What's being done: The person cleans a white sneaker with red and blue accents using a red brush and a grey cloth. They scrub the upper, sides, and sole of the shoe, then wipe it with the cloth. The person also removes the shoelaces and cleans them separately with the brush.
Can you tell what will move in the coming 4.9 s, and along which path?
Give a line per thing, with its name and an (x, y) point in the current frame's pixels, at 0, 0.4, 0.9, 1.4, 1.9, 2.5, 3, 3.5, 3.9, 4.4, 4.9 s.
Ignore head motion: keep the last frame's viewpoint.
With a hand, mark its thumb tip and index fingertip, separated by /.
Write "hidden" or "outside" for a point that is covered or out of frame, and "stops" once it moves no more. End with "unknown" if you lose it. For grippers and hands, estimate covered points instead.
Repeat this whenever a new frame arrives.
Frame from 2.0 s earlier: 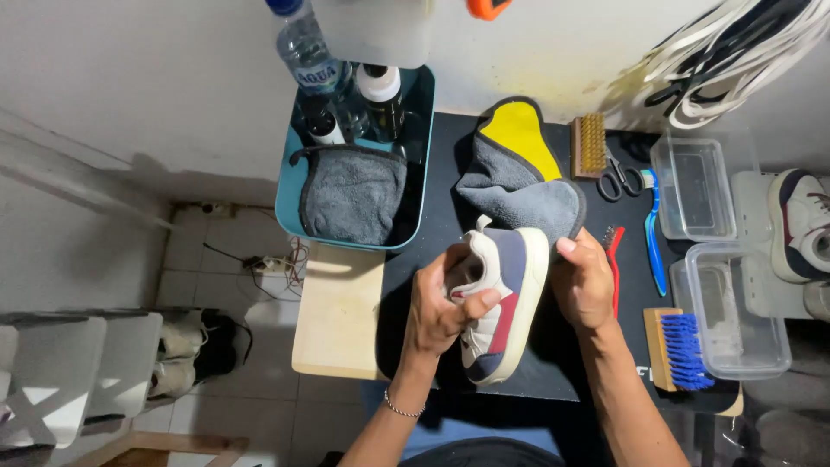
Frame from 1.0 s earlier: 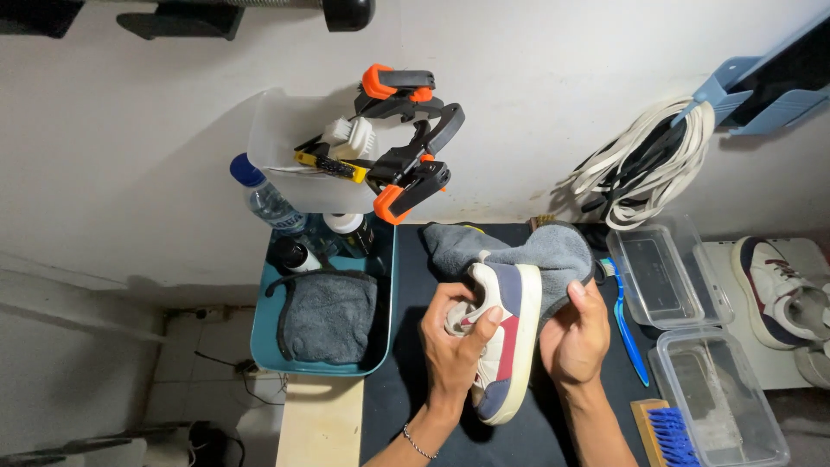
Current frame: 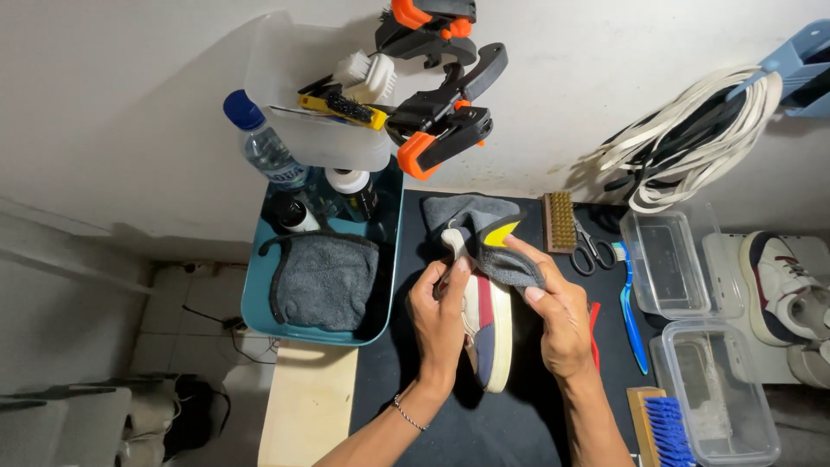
white sneaker with red and blue accents: (485, 318) (492, 301) (507, 311) (468, 310) (481, 295) (468, 295) (460, 286) (473, 284) (499, 312) (516, 316) (481, 302)
grey and yellow cloth: (488, 236) (557, 243) (548, 242) (479, 246) (545, 256) (497, 254) (496, 282) (567, 259) (535, 227) (558, 243) (514, 243)
left hand: (461, 262)/(449, 301) (479, 275)/(461, 300) (497, 296)/(470, 304) (453, 250)/(451, 280) (467, 256)/(454, 283) (462, 242)/(447, 285) (451, 241)/(444, 282) (454, 245)/(438, 285) (488, 313)/(462, 303) (512, 302)/(477, 304) (470, 257)/(451, 291)
right hand: (531, 291)/(510, 245) (638, 255)/(603, 222) (599, 269)/(576, 232) (526, 306)/(501, 287) (614, 254)/(581, 233) (534, 301)/(538, 328) (556, 318)/(565, 337) (669, 269)/(650, 233) (586, 260)/(566, 241) (620, 274)/(602, 246) (543, 280)/(518, 269)

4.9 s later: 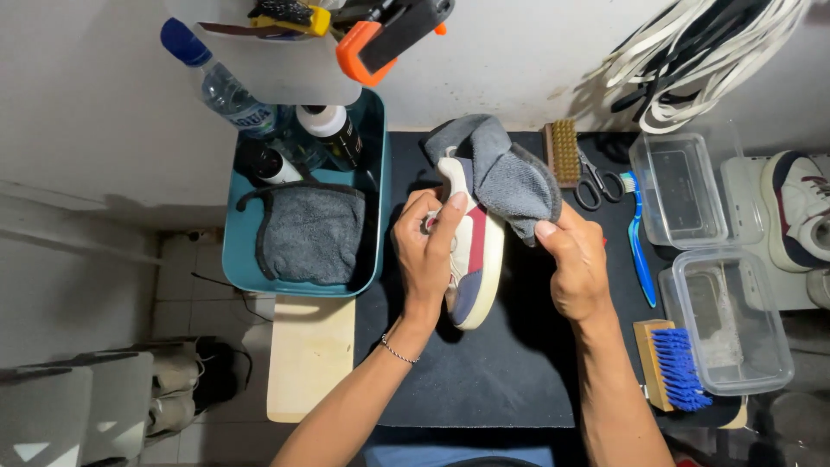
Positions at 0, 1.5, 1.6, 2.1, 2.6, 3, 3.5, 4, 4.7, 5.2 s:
white sneaker with red and blue accents: (473, 246) (460, 217) (458, 213) (464, 219) (458, 221) (457, 223) (471, 290) (477, 267) (478, 245) (476, 246)
left hand: (459, 199)/(442, 237) (430, 178)/(445, 218) (430, 176)/(446, 216) (437, 184)/(444, 217) (431, 179)/(426, 221) (433, 181)/(434, 219) (469, 219)/(456, 224) (479, 200)/(469, 222) (487, 202)/(476, 215) (477, 199)/(466, 221)
right hand: (538, 217)/(512, 208) (532, 206)/(543, 150) (544, 203)/(565, 148) (586, 298)/(597, 280) (570, 317)/(587, 318) (584, 310)/(593, 311) (398, 198)/(414, 192) (449, 182)/(448, 175) (528, 302)/(531, 297) (560, 265)/(559, 274)

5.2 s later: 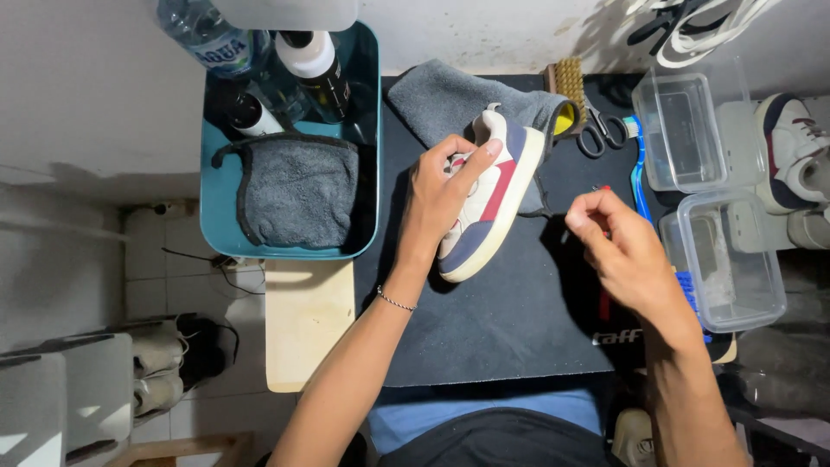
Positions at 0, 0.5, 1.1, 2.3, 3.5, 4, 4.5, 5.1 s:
white sneaker with red and blue accents: (492, 197) (484, 219) (501, 202) (523, 248) (535, 247) (536, 248) stops
red brush: (604, 292) (604, 292) (604, 292) (729, 269) (603, 301) (621, 289) (620, 295) (633, 288)
left hand: (495, 145)/(479, 172) (483, 155)/(469, 176) (497, 148)/(453, 184) (545, 217)/(504, 224) (558, 218)/(529, 224) (559, 218)/(535, 218) (556, 216)/(535, 209) (560, 216)/(533, 228)
right hand: (575, 216)/(574, 226) (373, 103)/(390, 108) (623, 216)/(628, 201) (727, 281)/(727, 259) (531, 313)/(548, 317) (546, 302)/(569, 300) (562, 307)/(579, 298) (572, 291)/(594, 285)

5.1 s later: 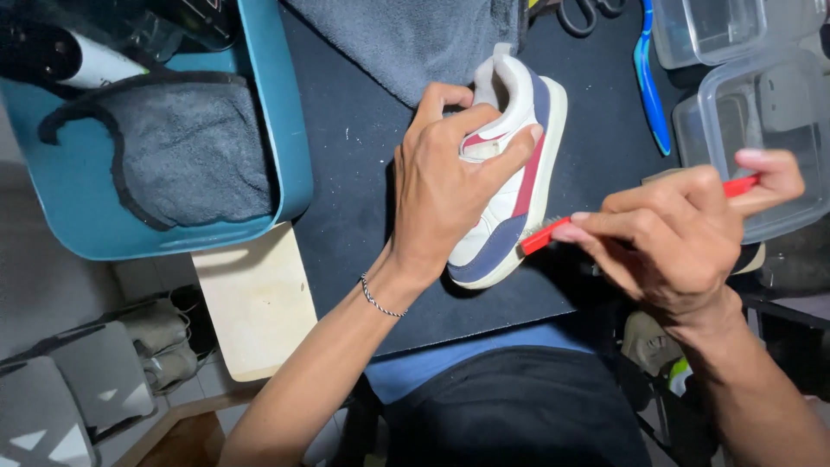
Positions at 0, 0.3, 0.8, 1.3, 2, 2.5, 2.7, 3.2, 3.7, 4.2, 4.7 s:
red brush: (635, 215) (625, 243) (635, 232) (617, 234) (623, 224) (646, 176) (634, 192) (622, 212) (699, 157) (787, 147) (734, 150)
left hand: (531, 131)/(498, 153) (533, 132)/(503, 144) (537, 137)/(504, 143) (540, 137)/(511, 145) (539, 138)/(512, 145) (547, 148)/(517, 142) (550, 151)/(519, 145) (554, 157)/(527, 149) (552, 157)/(527, 148) (534, 156)/(518, 136) (533, 147)/(509, 131)
right hand: (556, 229)/(584, 217) (546, 254)/(572, 250) (552, 255)/(577, 240) (539, 273)/(551, 253) (550, 260)/(566, 240) (563, 220)/(582, 199) (548, 248)/(567, 222) (533, 258)/(554, 239) (601, 178)/(628, 170) (808, 155)/(810, 144) (746, 155)/(738, 159)

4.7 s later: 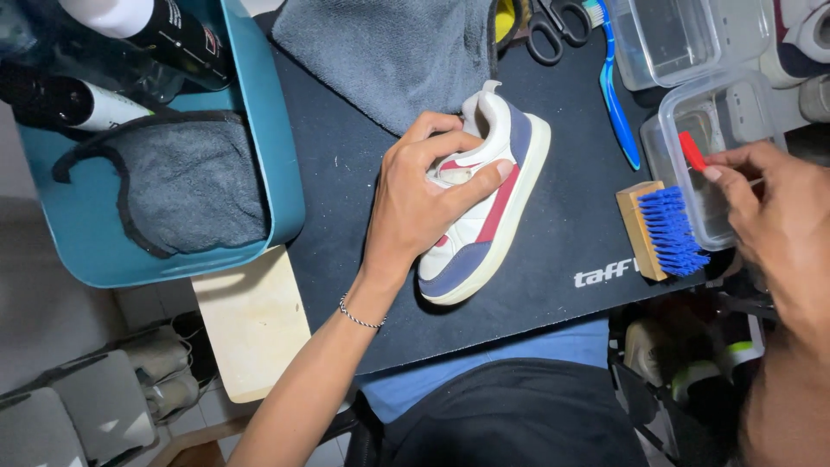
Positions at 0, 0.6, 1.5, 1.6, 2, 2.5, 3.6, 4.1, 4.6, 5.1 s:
red brush: (700, 161) (719, 145) (729, 145) (725, 145) (761, 174) (618, 218) (581, 251) (572, 272) (599, 220) (586, 219)
right hand: (713, 165)/(707, 169) (727, 150)/(725, 135) (731, 157)/(733, 141) (730, 159)/(729, 150) (749, 166)/(752, 150) (521, 251)/(559, 253) (504, 278)/(523, 275) (509, 303)/(510, 300) (527, 245)/(552, 237) (514, 256)/(538, 249)

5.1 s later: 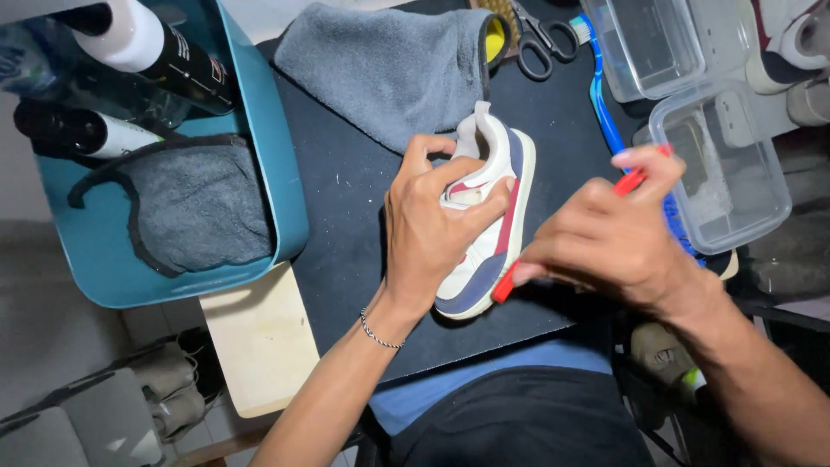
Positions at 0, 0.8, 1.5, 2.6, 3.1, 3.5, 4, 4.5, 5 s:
red brush: (580, 226) (585, 238) (663, 215) (616, 232) (597, 214) (572, 250) (577, 239) (562, 278) (577, 235)
left hand: (504, 184)/(484, 167) (507, 184)/(491, 173) (502, 195)/(483, 176) (506, 200)/(488, 174) (507, 199)/(496, 179) stops
right hand: (511, 263)/(534, 256) (515, 273)/(534, 267) (598, 230)/(617, 227) (559, 246)/(572, 246) (533, 235)/(544, 235) (505, 281)/(510, 276) (515, 267)/(529, 266) (500, 297)/(508, 301) (522, 252)/(531, 251)

